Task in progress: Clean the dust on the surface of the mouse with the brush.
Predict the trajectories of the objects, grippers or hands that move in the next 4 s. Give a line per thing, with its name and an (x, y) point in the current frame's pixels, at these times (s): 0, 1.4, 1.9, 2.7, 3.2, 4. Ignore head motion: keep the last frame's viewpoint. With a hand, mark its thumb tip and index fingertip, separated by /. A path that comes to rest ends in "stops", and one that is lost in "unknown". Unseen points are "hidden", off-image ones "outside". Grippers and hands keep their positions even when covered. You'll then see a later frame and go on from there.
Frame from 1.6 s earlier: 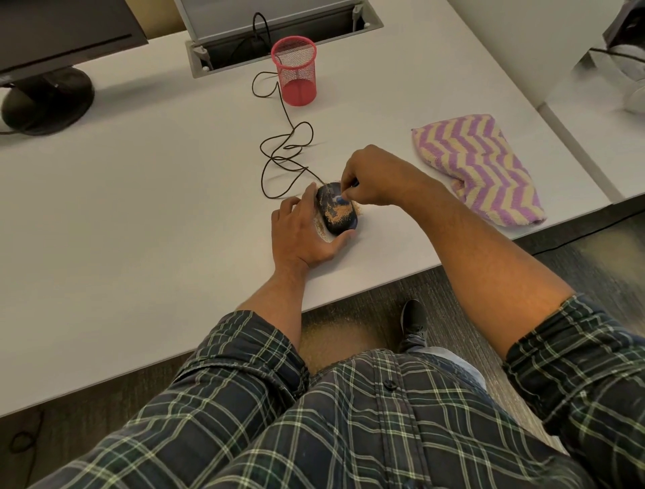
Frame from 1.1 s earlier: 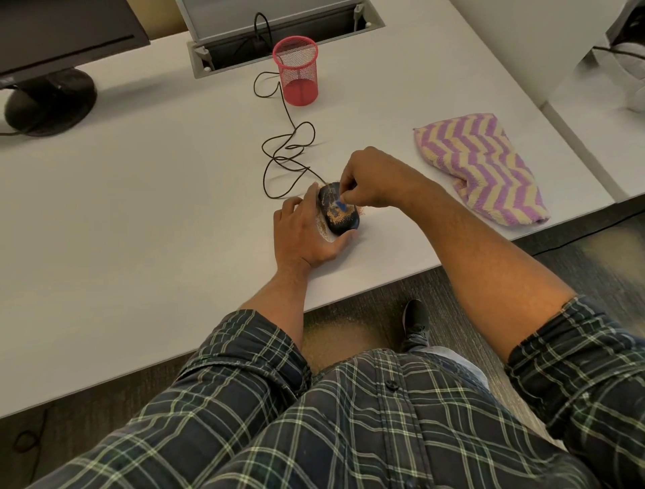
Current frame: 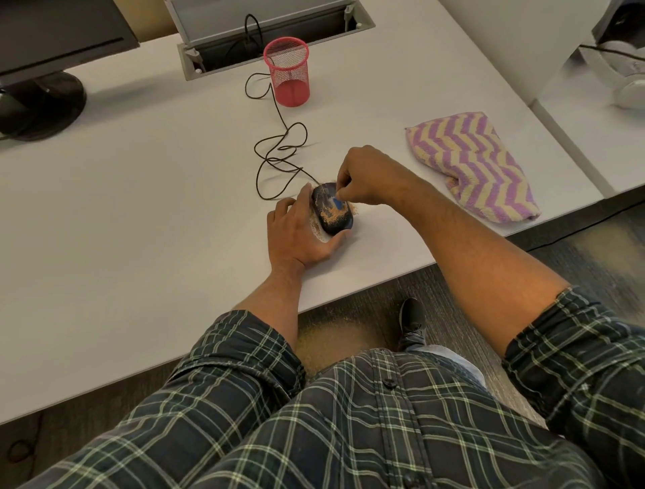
small blue brush: (339, 201) (333, 194) (336, 194) (329, 188) (327, 175) (329, 184)
right hand: (345, 196)/(340, 195) (344, 194)/(339, 192) (343, 192)/(339, 190) (333, 183)/(331, 180) (327, 174)/(326, 170) (329, 179)/(326, 178)

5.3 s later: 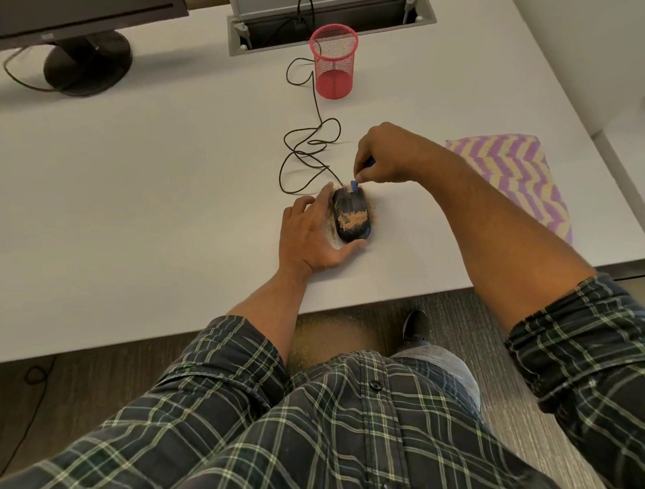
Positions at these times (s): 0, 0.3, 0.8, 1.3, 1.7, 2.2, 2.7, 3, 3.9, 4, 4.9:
small blue brush: (356, 182) (360, 190) (367, 199) (365, 190) (360, 188) (337, 198) (339, 197) (344, 204) (346, 193) (345, 187) (348, 186)
right hand: (360, 179)/(358, 176) (366, 186)/(362, 183) (374, 194)/(370, 191) (375, 187)/(372, 187) (362, 179)/(363, 179) (340, 194)/(344, 197) (342, 198)/(344, 198) (348, 197)/(347, 196) (351, 189)/(348, 187) (351, 182)/(348, 181) (353, 184)/(350, 182)

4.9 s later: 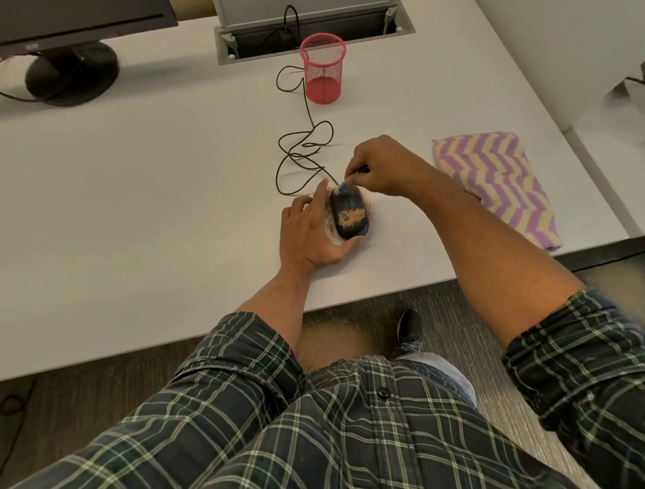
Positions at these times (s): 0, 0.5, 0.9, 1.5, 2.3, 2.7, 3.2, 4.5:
small blue brush: (346, 184) (354, 202) (362, 191) (362, 197) (361, 203) (362, 197) (362, 203) (369, 203)
right hand: (350, 182)/(347, 180) (357, 195)/(353, 194) (367, 189)/(364, 187) (369, 192)/(367, 193) (368, 198)/(364, 197) (368, 196)/(365, 196) (366, 197)/(361, 195) (374, 202)/(369, 200)

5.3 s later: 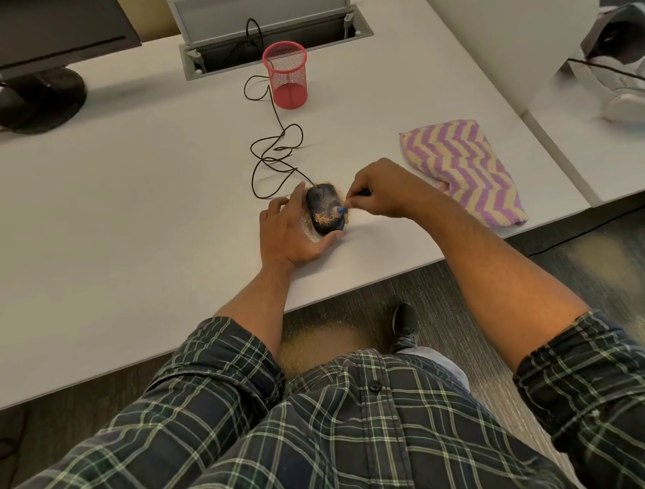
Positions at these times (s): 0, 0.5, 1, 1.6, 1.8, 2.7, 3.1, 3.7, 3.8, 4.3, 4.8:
small blue brush: (344, 209) (339, 207) (336, 192) (341, 198) (343, 204) (335, 203) (339, 193) (337, 200) (338, 214) (339, 205) (339, 201)
right hand: (348, 200)/(348, 201) (346, 201)/(345, 202) (342, 188)/(342, 191) (346, 195)/(344, 196) (347, 196)/(345, 196) (335, 202)/(336, 202) (345, 191)/(342, 193) (341, 198)/(340, 199) (341, 205)/(341, 205) (344, 203)/(344, 203) (345, 195)/(343, 196)

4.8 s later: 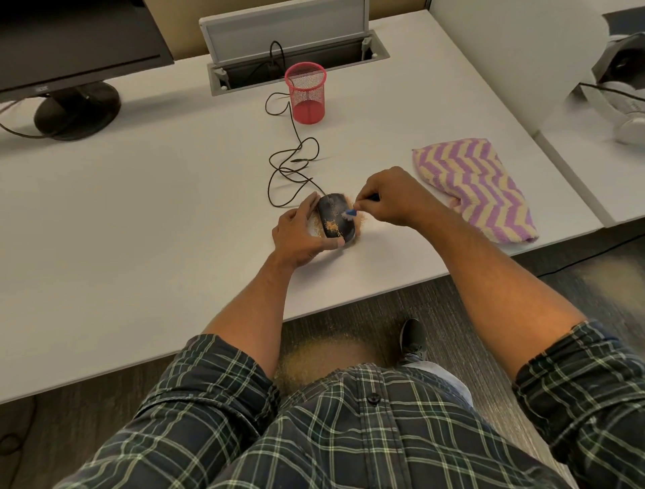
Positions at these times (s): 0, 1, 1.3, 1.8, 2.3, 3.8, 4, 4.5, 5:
small blue brush: (353, 212) (349, 217) (354, 212) (360, 210) (352, 205) (343, 203) (345, 194) (343, 197) (340, 207)
right hand: (359, 206)/(357, 207) (354, 213)/(355, 212) (361, 205)/(362, 204) (367, 202)/(368, 204) (358, 197)/(359, 198) (346, 196)/(347, 193) (347, 188)/(348, 187) (345, 195)/(347, 193) (343, 198)/(345, 196)

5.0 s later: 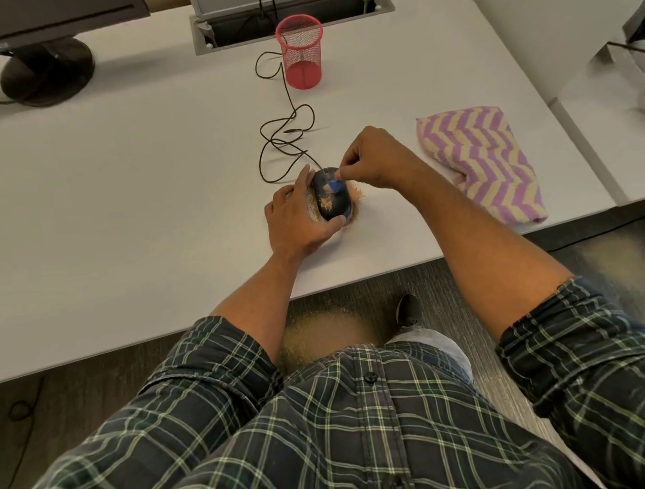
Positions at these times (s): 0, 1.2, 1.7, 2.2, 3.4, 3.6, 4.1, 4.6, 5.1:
small blue brush: (337, 184) (335, 183) (329, 185) (342, 188) (339, 180) (338, 179) (335, 182) (337, 178) (333, 170)

